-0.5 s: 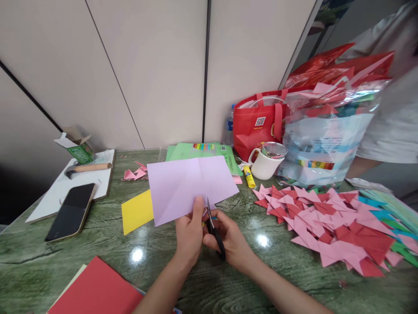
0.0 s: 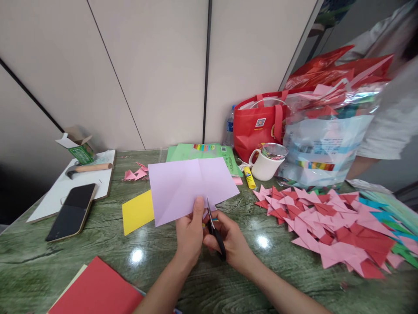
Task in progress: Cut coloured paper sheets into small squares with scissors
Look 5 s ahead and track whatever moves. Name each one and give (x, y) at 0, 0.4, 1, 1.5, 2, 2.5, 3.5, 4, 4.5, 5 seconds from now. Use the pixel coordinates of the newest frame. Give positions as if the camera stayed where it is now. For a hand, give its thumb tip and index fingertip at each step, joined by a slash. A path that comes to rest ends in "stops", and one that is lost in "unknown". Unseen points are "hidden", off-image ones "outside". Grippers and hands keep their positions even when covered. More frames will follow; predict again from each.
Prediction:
lilac paper sheet: (191, 187) (191, 187) (191, 190) (194, 191) (194, 191) (194, 191) (196, 193) stops
left hand: (201, 199)/(205, 202) (201, 199)/(206, 203) (194, 196)/(193, 194) (198, 200)/(197, 196) (197, 200)/(196, 197) (197, 201)/(198, 198) (201, 202)/(196, 196) (204, 203)/(199, 198) stops
right hand: (201, 245)/(207, 227) (201, 240)/(207, 228) (200, 244)/(205, 226) (203, 243)/(205, 222) (203, 240)/(206, 223) (202, 240)/(207, 225) (202, 240)/(209, 220) (203, 238)/(211, 219) (204, 235)/(212, 221) (204, 234)/(213, 222)

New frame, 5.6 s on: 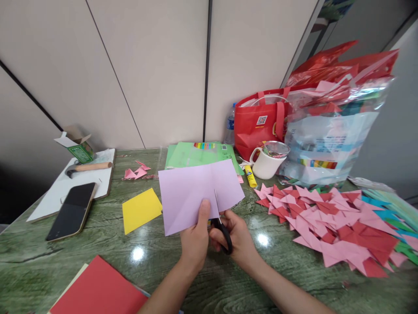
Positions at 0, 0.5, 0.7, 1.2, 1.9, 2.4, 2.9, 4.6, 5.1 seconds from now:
black-handled scissors: (221, 228) (237, 228) (268, 203) (242, 201) (244, 210) (243, 210) (207, 235) (213, 232) (211, 231)
lilac paper sheet: (199, 193) (165, 180) (192, 191) (222, 239) (210, 191) (199, 182) (184, 180) (193, 189) (193, 189)
left hand: (205, 205)/(205, 202) (179, 186)/(172, 177) (186, 190)/(189, 185) (195, 193)/(210, 208) (215, 203)/(212, 196) (199, 190)/(191, 182) (190, 187)/(182, 179) (197, 198)/(200, 200) (197, 196)/(198, 198)
right hand: (206, 233)/(214, 222) (221, 227)/(224, 213) (256, 199)/(257, 192) (228, 204)/(226, 196) (231, 200)/(235, 189) (229, 203)/(232, 202) (199, 253)/(199, 226) (206, 246)/(205, 227) (205, 244)/(203, 226)

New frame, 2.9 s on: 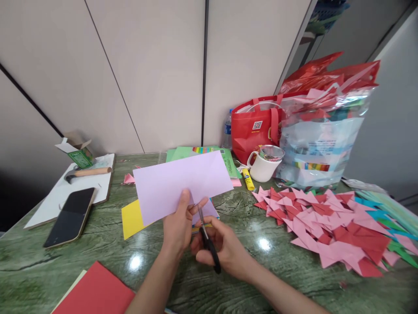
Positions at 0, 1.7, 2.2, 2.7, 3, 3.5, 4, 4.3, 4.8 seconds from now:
black-handled scissors: (206, 237) (211, 234) (210, 233) (211, 233) (210, 232) (211, 230) (211, 231) (211, 233) (213, 233)
lilac paper sheet: (183, 184) (192, 193) (192, 193) (192, 191) (192, 190) (192, 189) (189, 189) (188, 190) (195, 192)
left hand: (189, 190)/(182, 182) (196, 201)/(199, 203) (196, 199)/(197, 202) unknown
right hand: (198, 255)/(198, 229) (205, 247)/(204, 230) (204, 245)/(202, 229) stops

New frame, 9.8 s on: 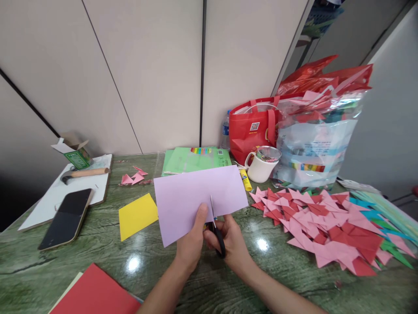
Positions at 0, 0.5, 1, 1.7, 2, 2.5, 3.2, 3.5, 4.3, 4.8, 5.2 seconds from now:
black-handled scissors: (216, 229) (216, 229) (218, 230) (218, 229) (218, 228) (214, 226) (224, 218) (242, 205) (225, 214) (206, 226) (210, 224)
lilac paper sheet: (200, 199) (201, 198) (203, 200) (203, 199) (204, 198) (202, 197) (150, 193) (184, 194) (147, 189) (132, 212) (134, 212)
lilac paper sheet: hidden hidden hidden hidden hidden hidden (195, 209) (195, 209) (195, 209) (190, 216) (192, 215)
left hand: (203, 207)/(200, 202) (203, 207)/(199, 200) (203, 208)/(200, 200) (203, 208)/(199, 201) (205, 207)/(203, 204) (201, 204)/(202, 198) (173, 192)/(175, 185) (197, 199)/(199, 193) (155, 194)/(150, 194) (150, 205)/(137, 210) (151, 205)/(146, 203)
right hand: (200, 234)/(209, 214) (200, 236)/(209, 212) (202, 235)/(211, 218) (201, 235)/(210, 219) (201, 233)/(210, 217) (200, 235)/(208, 216) (212, 217)/(216, 211) (229, 201)/(234, 196) (213, 214)/(218, 203) (215, 231)/(200, 221) (219, 227)/(205, 219)

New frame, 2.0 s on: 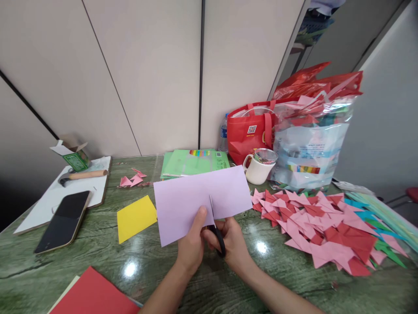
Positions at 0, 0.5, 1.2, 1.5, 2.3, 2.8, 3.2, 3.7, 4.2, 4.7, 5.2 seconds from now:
black-handled scissors: (216, 229) (212, 227) (222, 219) (240, 206) (223, 215) (205, 228) (208, 226) (226, 216) (244, 204) (233, 211) (252, 203)
lilac paper sheet: (202, 199) (200, 198) (150, 194) (183, 195) (146, 190) (131, 214) stops
lilac paper sheet: hidden hidden (194, 211) (194, 211) (194, 211) (189, 218) (191, 217) (211, 206) (208, 198) (211, 206) (209, 190)
left hand: (204, 208)/(202, 206) (200, 205)/(200, 199) (172, 193)/(174, 187) (195, 200)/(198, 195) (154, 196)/(150, 195) (149, 207)/(136, 212) (150, 207)/(145, 205) (164, 191)/(162, 188) (197, 201)/(190, 199) (201, 203)/(197, 205) (177, 192)/(177, 187)
right hand: (199, 234)/(209, 218) (199, 236)/(207, 217) (211, 218)/(215, 212) (227, 203)/(233, 197) (211, 216)/(217, 204) (214, 233)/(199, 223) (218, 228)/(203, 221) (225, 212)/(224, 204) (235, 199)/(232, 198) (221, 208)/(220, 197) (237, 195)/(244, 184)

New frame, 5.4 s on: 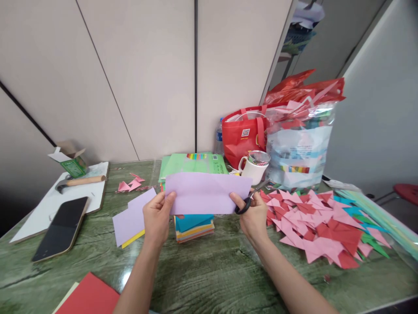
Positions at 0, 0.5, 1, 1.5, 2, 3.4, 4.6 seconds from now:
black-handled scissors: (247, 203) (248, 204) (222, 217) (220, 227) (202, 241) (209, 233) (208, 231)
lilac paper sheet: (206, 193) (207, 188) (178, 183) (188, 189) (176, 190) (184, 193) (185, 193)
left hand: (176, 196)/(177, 192) (201, 205)/(200, 196) (184, 197)/(179, 189) (186, 196)/(188, 189) (173, 194)/(166, 186) (188, 202)/(189, 204) (189, 202)/(188, 202)
right hand: (234, 195)/(241, 185) (235, 195)/(242, 185) (209, 223)/(211, 210) (211, 240)/(208, 197) (195, 263)/(187, 240) (202, 244)/(200, 231) (201, 244)/(200, 231)

